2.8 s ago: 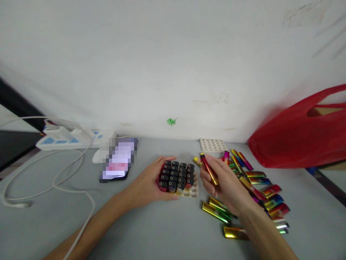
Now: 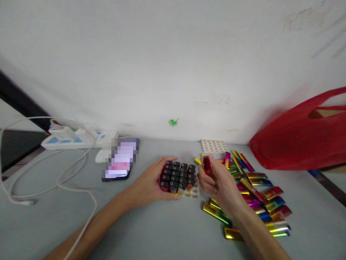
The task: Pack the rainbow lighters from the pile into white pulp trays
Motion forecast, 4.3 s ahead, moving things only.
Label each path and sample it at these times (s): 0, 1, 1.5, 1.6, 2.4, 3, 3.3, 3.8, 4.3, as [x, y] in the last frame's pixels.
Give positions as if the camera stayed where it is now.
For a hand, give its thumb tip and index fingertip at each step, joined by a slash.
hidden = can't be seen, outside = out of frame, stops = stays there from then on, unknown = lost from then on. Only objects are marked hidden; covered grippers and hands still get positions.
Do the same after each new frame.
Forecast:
red and gold lighter: [207, 165] [193, 190] [192, 190] stops
green and gold lighter: [198, 162] [198, 162] [198, 162] [198, 162] [203, 168] [206, 162] [214, 162] [215, 162] [216, 164]
right hand: [206, 154]/[204, 172] [190, 197]/[195, 193] [189, 199]/[195, 191] [188, 197]/[192, 185] [204, 170]/[207, 169] [205, 156]/[207, 159] [213, 151]/[209, 155] [218, 147]/[214, 170] [213, 151]/[219, 174]

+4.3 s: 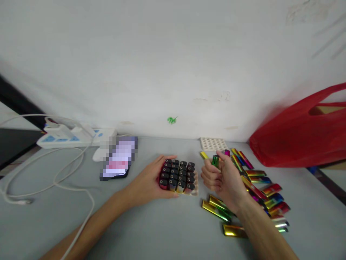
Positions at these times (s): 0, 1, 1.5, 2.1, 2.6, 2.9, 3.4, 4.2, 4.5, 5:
green and gold lighter: [215, 162] [209, 166] [210, 166] [209, 166] [205, 164] [197, 164] [197, 165] stops
green and gold lighter: [204, 156] [204, 156] [204, 156] [204, 156] hidden hidden hidden [208, 160] [204, 165] [205, 157]
left hand: [179, 197]/[180, 159] [178, 197]/[178, 159] [177, 197]/[175, 152] [177, 195]/[175, 153] [177, 196]/[176, 153] stops
right hand: [213, 149]/[218, 172] [207, 152]/[211, 176] [206, 155]/[213, 175] [205, 155]/[210, 176] [202, 154]/[198, 161] [197, 159]/[191, 159] [198, 163]/[193, 160] [209, 161]/[205, 158] [203, 163]/[201, 162] [203, 157]/[204, 153]

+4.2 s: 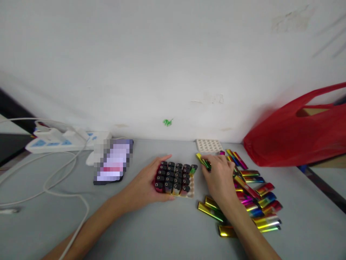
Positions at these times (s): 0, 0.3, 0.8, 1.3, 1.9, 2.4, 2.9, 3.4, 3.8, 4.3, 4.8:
green and gold lighter: [203, 162] [200, 166] [201, 159] [207, 161] [213, 161] [211, 164] [208, 164] [207, 165] [207, 165] [207, 167] [210, 162]
right hand: [205, 163]/[201, 160] [199, 165]/[197, 164] [199, 159]/[200, 154] [207, 150]/[202, 152] [211, 150]/[213, 169] [206, 159]/[214, 173] [204, 154]/[210, 173] [203, 154]/[208, 174] [204, 156]/[209, 174] [203, 161]/[209, 176] [211, 150]/[207, 158]

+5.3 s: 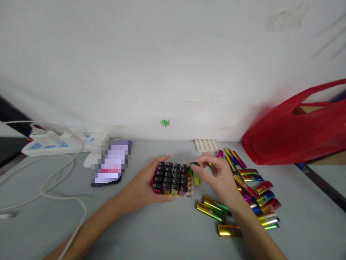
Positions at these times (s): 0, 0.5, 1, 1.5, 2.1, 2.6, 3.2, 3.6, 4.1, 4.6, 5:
green and gold lighter: hidden hidden hidden hidden [222, 172] [221, 171] [209, 174] [203, 174] [217, 156] [210, 161] [210, 159]
green and gold lighter: hidden hidden hidden hidden [219, 169] [216, 167] [202, 171] [196, 174] [201, 179] stops
right hand: [192, 167]/[193, 170] [193, 173]/[189, 172] [207, 160]/[201, 156] [221, 157]/[224, 152] [215, 172]/[226, 158] [214, 172]/[223, 159] [201, 177]/[206, 161] [201, 184]/[197, 164] [218, 149]/[215, 143] [208, 151]/[202, 164] [210, 151]/[207, 166]

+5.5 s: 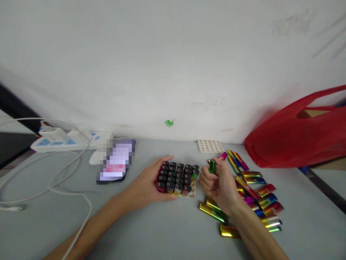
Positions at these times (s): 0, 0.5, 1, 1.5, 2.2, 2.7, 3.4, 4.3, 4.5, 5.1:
green and gold lighter: [212, 167] [213, 168] [213, 167] [211, 169] [212, 160] [205, 168] [196, 179] stops
green and gold lighter: hidden hidden hidden hidden hidden hidden hidden [203, 175] [208, 166] [213, 167]
right hand: [210, 157]/[217, 180] [211, 156]/[217, 181] [212, 155]/[218, 180] [209, 156]/[216, 181] [208, 155]/[202, 162] unknown

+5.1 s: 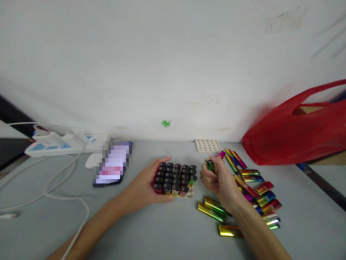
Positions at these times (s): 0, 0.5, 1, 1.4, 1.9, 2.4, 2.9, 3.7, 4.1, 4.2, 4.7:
green and gold lighter: [210, 166] [208, 167] [206, 168] [205, 170] [204, 170] [200, 186] [193, 186] stops
green and gold lighter: hidden hidden hidden [219, 163] [219, 163] hidden hidden [214, 166] [213, 160] [214, 157] [209, 171]
right hand: [206, 156]/[214, 177] [205, 157]/[211, 178] [202, 158]/[209, 179] [201, 161]/[207, 180] [200, 157]/[195, 167] [195, 184]/[194, 183] [191, 187]/[193, 186] [207, 164]/[222, 155] [205, 161]/[216, 152] [206, 158]/[213, 149] [202, 160]/[199, 155]

